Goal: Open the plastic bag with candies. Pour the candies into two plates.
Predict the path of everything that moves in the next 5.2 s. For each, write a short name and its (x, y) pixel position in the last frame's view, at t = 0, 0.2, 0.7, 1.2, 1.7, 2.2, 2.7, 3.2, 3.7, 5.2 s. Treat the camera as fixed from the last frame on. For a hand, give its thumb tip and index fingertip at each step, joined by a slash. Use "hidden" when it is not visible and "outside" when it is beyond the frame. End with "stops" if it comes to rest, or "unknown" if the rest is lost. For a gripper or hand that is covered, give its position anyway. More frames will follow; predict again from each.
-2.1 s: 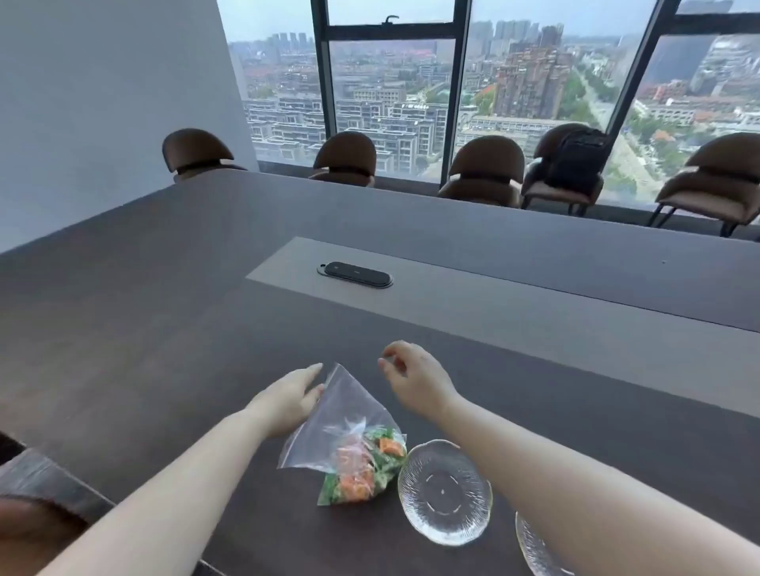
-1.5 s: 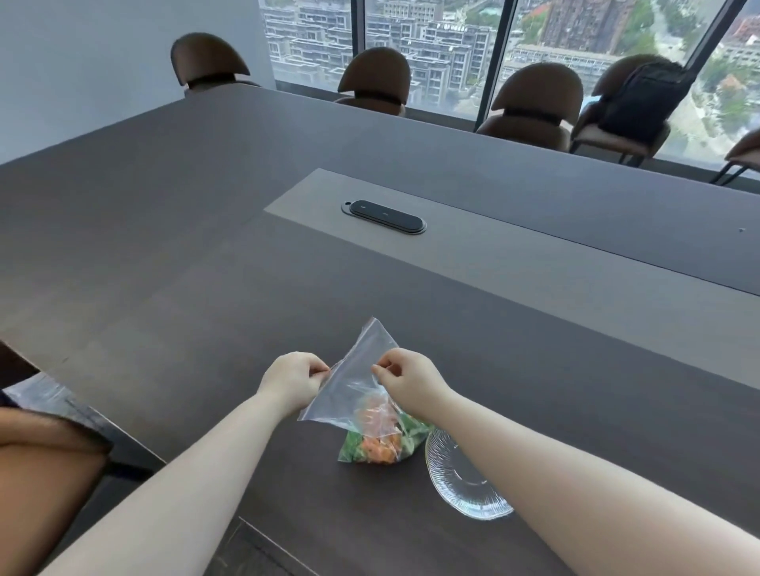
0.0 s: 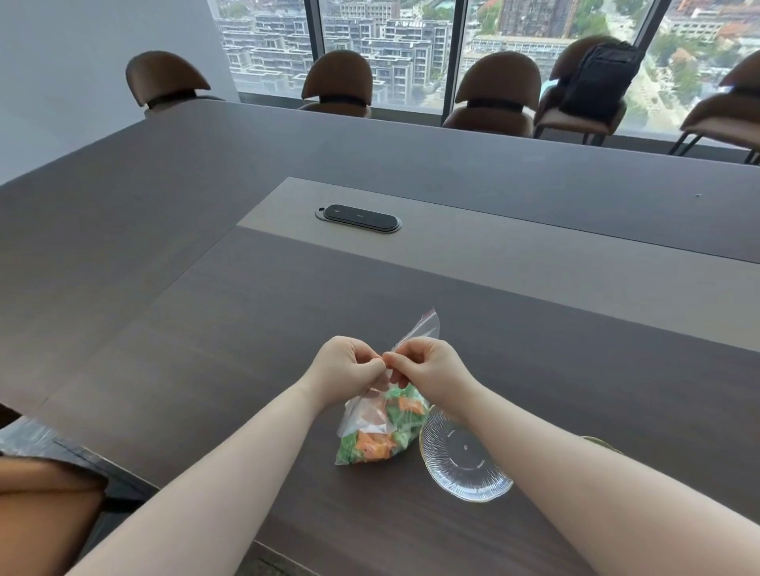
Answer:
clear plastic zip bag: (381, 404) (380, 401) (392, 382) (452, 309) (499, 331) (507, 368) (513, 397) (501, 420) (501, 404) (668, 434)
left hand: (379, 364)/(382, 381) (381, 360)/(381, 375) (337, 298)/(342, 313) (413, 233)/(433, 239) (457, 231)/(476, 239) (430, 336)/(432, 336) (433, 400)/(442, 402) (437, 424)/(431, 389) (445, 412)/(455, 401) (558, 412)/(585, 422)
right hand: (385, 356)/(387, 368) (391, 358)/(395, 367) (469, 339)/(484, 351) (500, 330)/(489, 344) (542, 333)/(486, 352) (562, 351)/(530, 365) (543, 368)/(562, 367) (523, 373)/(538, 367) (523, 360)/(543, 352) (719, 396)/(738, 391)

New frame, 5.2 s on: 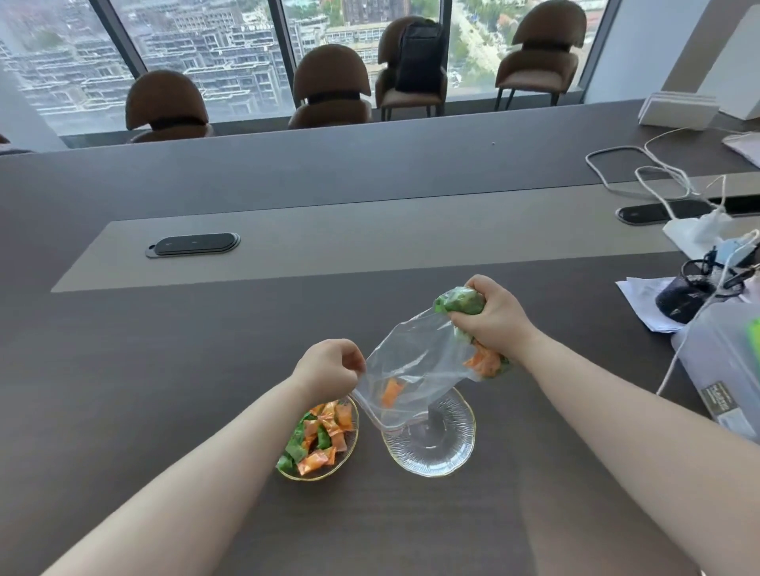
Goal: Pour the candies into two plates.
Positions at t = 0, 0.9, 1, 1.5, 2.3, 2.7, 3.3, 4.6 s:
clear plastic zip bag: (422, 360) (423, 384) (419, 384) (414, 378) (407, 377) (412, 379) (422, 368) (263, 380)
left hand: (347, 374)/(365, 374) (417, 383)/(394, 347) (422, 334)/(395, 310) (425, 329)/(425, 325) (398, 350)/(390, 347) (392, 364)/(386, 358) (396, 357)/(389, 350) (171, 326)/(157, 330)
right hand: (452, 315)/(464, 306) (436, 352)/(416, 308) (436, 355)/(413, 304) (433, 375)/(421, 293) (475, 354)/(466, 346) (499, 343)/(484, 356) (493, 324)/(473, 325) (288, 313)/(271, 318)

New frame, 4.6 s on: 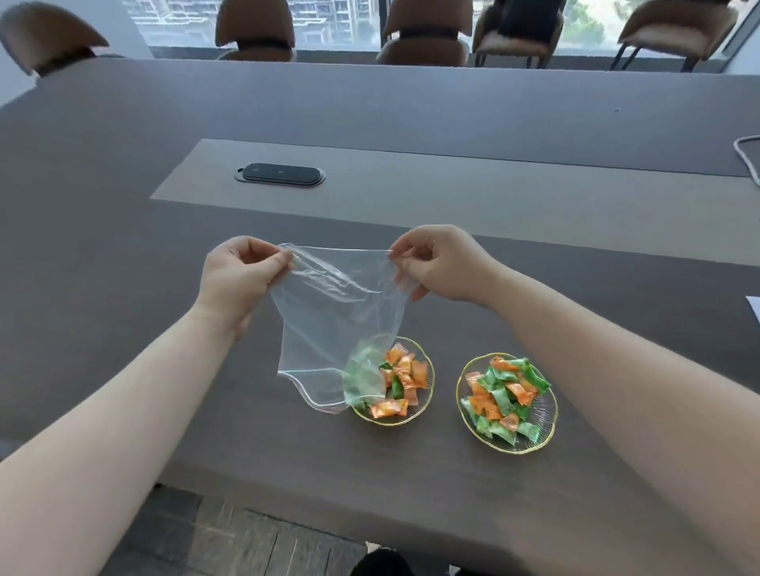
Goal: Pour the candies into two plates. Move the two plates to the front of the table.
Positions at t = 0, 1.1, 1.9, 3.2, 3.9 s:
clear plastic zip bag: (338, 321) (298, 368) (268, 322) (268, 322) hidden
gold-rimmed glass plate: (389, 380) (389, 380) (388, 379) (500, 228) (510, 199)
gold-rimmed glass plate: (507, 403) (507, 403) (505, 400) (585, 235) (602, 202)
left hand: (290, 251)/(280, 253) (313, 282)/(317, 279) (357, 372)/(355, 366) (463, 243)/(478, 235) (484, 218)/(486, 212)
right hand: (406, 260)/(389, 262) (380, 275)/(375, 280) (550, 397)/(537, 384) (609, 271)/(606, 262) (613, 239)/(612, 234)

